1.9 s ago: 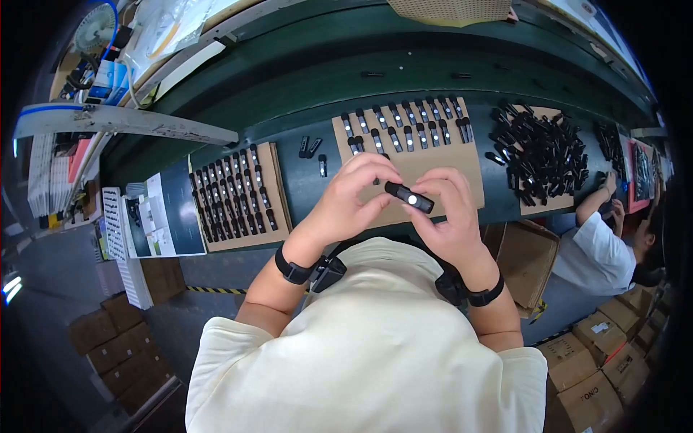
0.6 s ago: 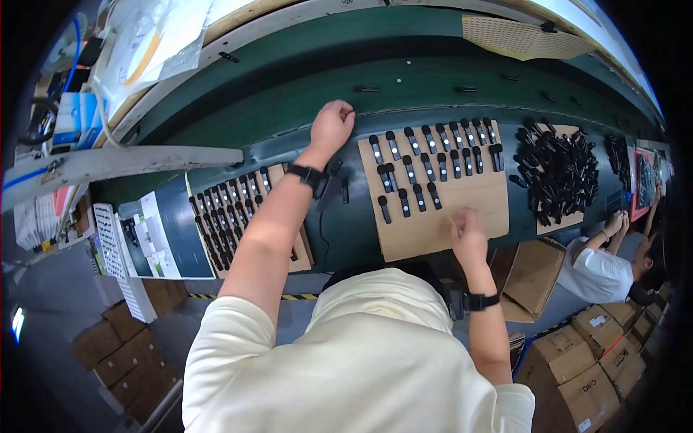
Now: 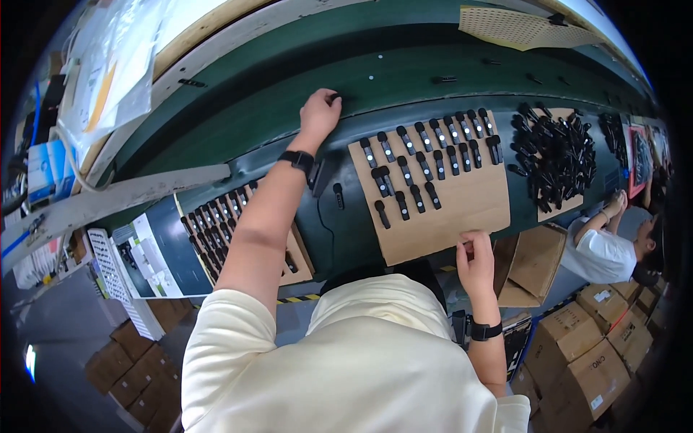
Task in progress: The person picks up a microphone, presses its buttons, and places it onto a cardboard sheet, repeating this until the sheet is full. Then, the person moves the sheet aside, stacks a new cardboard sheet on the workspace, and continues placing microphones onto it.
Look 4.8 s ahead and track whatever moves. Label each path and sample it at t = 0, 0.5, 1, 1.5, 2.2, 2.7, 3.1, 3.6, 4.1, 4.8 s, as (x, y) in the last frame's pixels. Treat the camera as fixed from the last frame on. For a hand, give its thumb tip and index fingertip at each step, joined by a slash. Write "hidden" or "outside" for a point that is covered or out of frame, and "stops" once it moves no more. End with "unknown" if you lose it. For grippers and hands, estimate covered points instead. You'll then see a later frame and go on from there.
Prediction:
small black microphone: (334, 97) (437, 269) (480, 330) (483, 329) (481, 326) (451, 252) (448, 192) stops
small black microphone: (444, 80) (444, 80) (444, 80) (444, 80) (444, 80) (444, 80) (444, 80) (444, 80) (343, 97) (435, 230)
left hand: (335, 102)/(331, 96) (410, 251)/(411, 232) (445, 295)/(454, 282) (451, 296)/(449, 277) (450, 287)/(461, 274) (427, 256)/(431, 239) (355, 212)/(349, 201) (339, 159)/(333, 155) (337, 103)/(331, 94) (417, 248)/(419, 232)
right hand: (461, 246)/(464, 237) (445, 256)/(452, 232) (466, 290)/(474, 285) (467, 289)/(480, 285) (459, 291)/(474, 285) (452, 244)/(456, 237) (443, 195)/(451, 192) (450, 203)/(459, 197) (478, 253)/(483, 246) (449, 263)/(458, 236)

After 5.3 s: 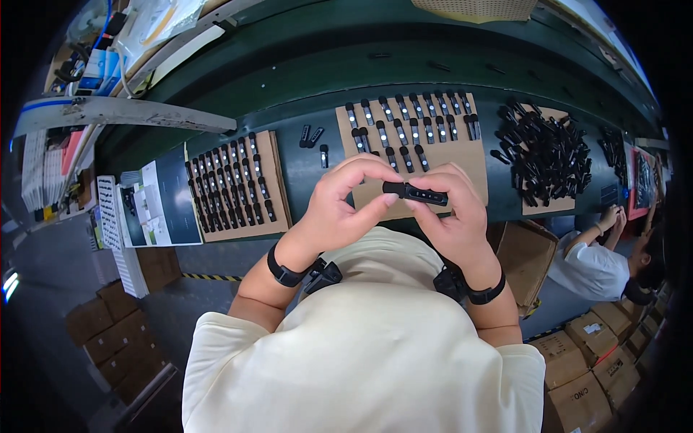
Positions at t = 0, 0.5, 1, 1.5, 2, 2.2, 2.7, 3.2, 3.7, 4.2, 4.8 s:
small black microphone: (415, 194) (424, 193) (414, 196) (403, 188) (441, 161) (438, 157) stops
small black microphone: (379, 55) (379, 55) (379, 55) (379, 55) (379, 55) (379, 55) (379, 55) (300, 52) (351, 127) (411, 199) (417, 203)
left hand: (392, 199)/(394, 180) (401, 200)/(405, 175) (399, 203)/(410, 180) (390, 200)/(396, 178) (342, 156)/(340, 149) (315, 144)/(314, 140) (312, 86)/(309, 79) (312, 80)/(308, 74) (355, 156)/(356, 143) (389, 208)/(396, 189) (400, 211)/(400, 186)
right hand: (411, 201)/(416, 184) (419, 200)/(429, 180) (414, 204)/(425, 184) (418, 198)/(423, 185) (440, 174)/(446, 170) (437, 167)/(445, 165) (451, 189)/(457, 178) (446, 215)/(447, 205) (400, 176)/(403, 141) (406, 210)/(413, 190) (414, 209)/(424, 189)

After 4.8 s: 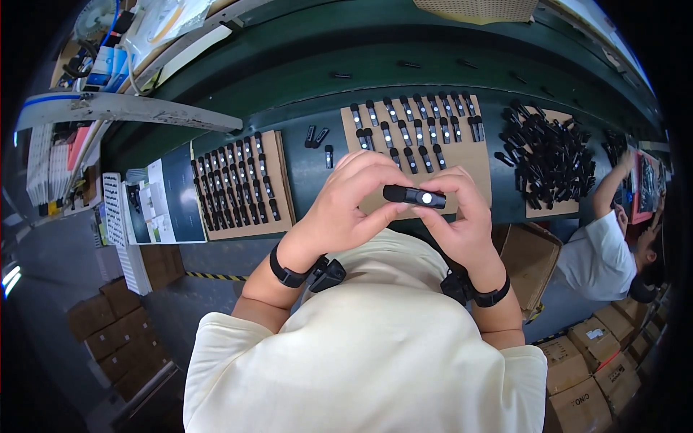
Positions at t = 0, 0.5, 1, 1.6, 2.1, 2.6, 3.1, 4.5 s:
small black microphone: (415, 196) (414, 202) (441, 168) (450, 157) stops
small black microphone: (341, 76) (341, 76) (341, 76) (341, 76) (294, 74) (322, 88) (383, 179) (422, 173)
left hand: (402, 209)/(402, 184) (402, 211)/(414, 190) (378, 180)/(383, 165) (299, 131)/(298, 129) (299, 91)/(293, 83) (332, 118)/(332, 113) (375, 199)/(377, 178) (385, 181)/(388, 165)
right hand: (416, 208)/(425, 188) (409, 211)/(418, 193) (441, 180)/(449, 174) (448, 167)/(455, 166) (466, 202)/(470, 190) (429, 172)/(431, 150) (391, 202)/(394, 175) (424, 186)/(431, 176)

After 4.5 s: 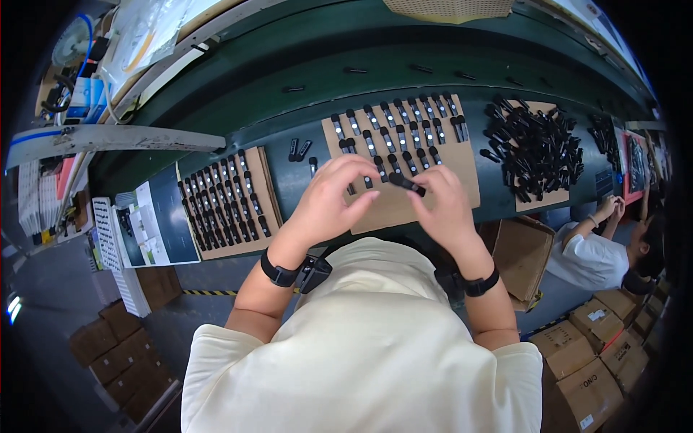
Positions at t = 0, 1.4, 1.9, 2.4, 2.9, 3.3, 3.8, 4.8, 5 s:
small black microphone: (407, 184) (451, 156) stops
small black microphone: (293, 89) (280, 101) (357, 169) (390, 202) (396, 198) (395, 201) (390, 197) (462, 154) (462, 154)
left hand: (371, 194)/(373, 178) (276, 108)/(272, 101) (339, 180)/(342, 163) (368, 211)/(374, 192) (374, 211)/(376, 189) (386, 211)/(389, 190) (381, 207)/(384, 187) (279, 129)/(275, 125) (269, 107)/(263, 102)
right hand: (411, 194)/(417, 184) (452, 200)/(453, 188) (373, 185)/(373, 153) (387, 210)/(391, 194) (394, 217)/(397, 186) (391, 214)/(394, 190) (403, 205)/(407, 192) (470, 169)/(476, 161) (472, 186)/(476, 176)

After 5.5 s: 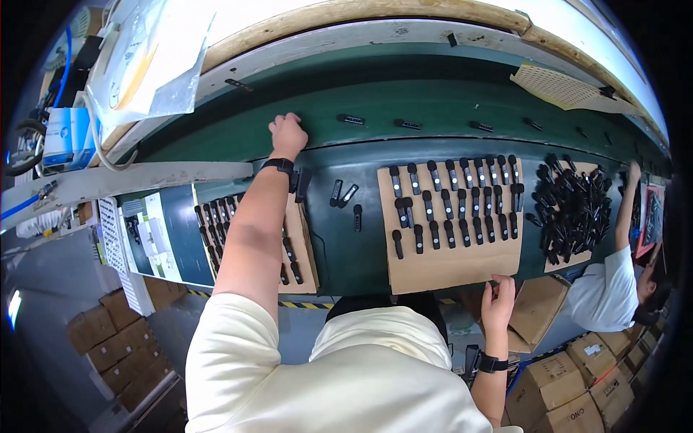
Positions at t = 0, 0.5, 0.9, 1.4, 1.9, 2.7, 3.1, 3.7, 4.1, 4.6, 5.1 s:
small black microphone: (295, 118) (321, 156) (337, 180) (352, 203) stops
small black microphone: (350, 119) (346, 128) (344, 148) (341, 180) stops
small black microphone: (408, 124) (408, 124) (408, 124) (408, 124) (365, 140) (474, 345) (479, 346) (485, 350) (460, 321) (414, 280) (404, 268)
left hand: (298, 132)/(295, 119) (348, 136)/(344, 117) (343, 155)/(339, 139) (356, 149)/(352, 135) (360, 143)/(357, 135) (449, 340)/(459, 329) (456, 338)/(463, 321) (462, 329)/(474, 314) (441, 309)/(446, 293) (380, 253)/(379, 249) (369, 239)/(370, 238)
right hand: (490, 287)/(494, 278) (480, 285)/(482, 276) (476, 285)/(478, 275) (474, 289)/(477, 280) (475, 294)/(479, 284) (460, 331)/(475, 326) (468, 334)/(485, 328) (467, 336)/(481, 330) (456, 306)/(464, 299) (415, 281)/(423, 277) (405, 269)/(415, 269)

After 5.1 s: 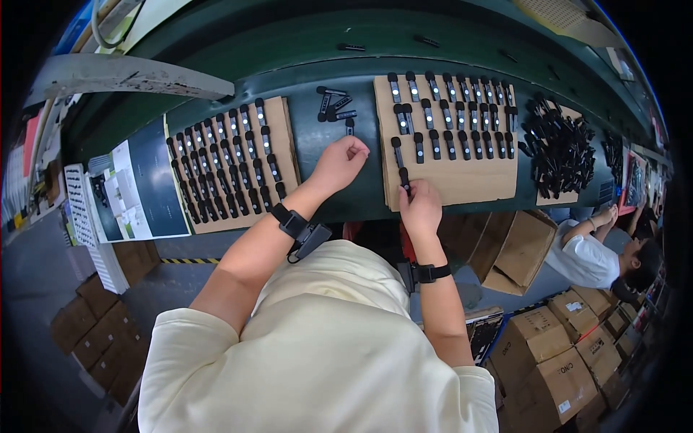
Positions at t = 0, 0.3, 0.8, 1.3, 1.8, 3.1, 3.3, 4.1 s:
small black microphone: (351, 48) (351, 48) (320, 57) (387, 120) (424, 185) (423, 178) (426, 175) (409, 183)
left hand: (363, 153)/(364, 153) (354, 106)/(353, 105) (322, 56)/(319, 47) (401, 129)/(402, 109) (447, 220)/(464, 199) (434, 200)/(443, 180) (396, 156)/(395, 143) (328, 74)/(323, 67)
right hand: (402, 190)/(412, 189) (413, 191)/(424, 184) (455, 212)/(459, 202) (466, 185)/(474, 163) (469, 225)/(483, 199) (455, 210)/(467, 201) (441, 199)/(450, 195) (423, 193)/(432, 188)

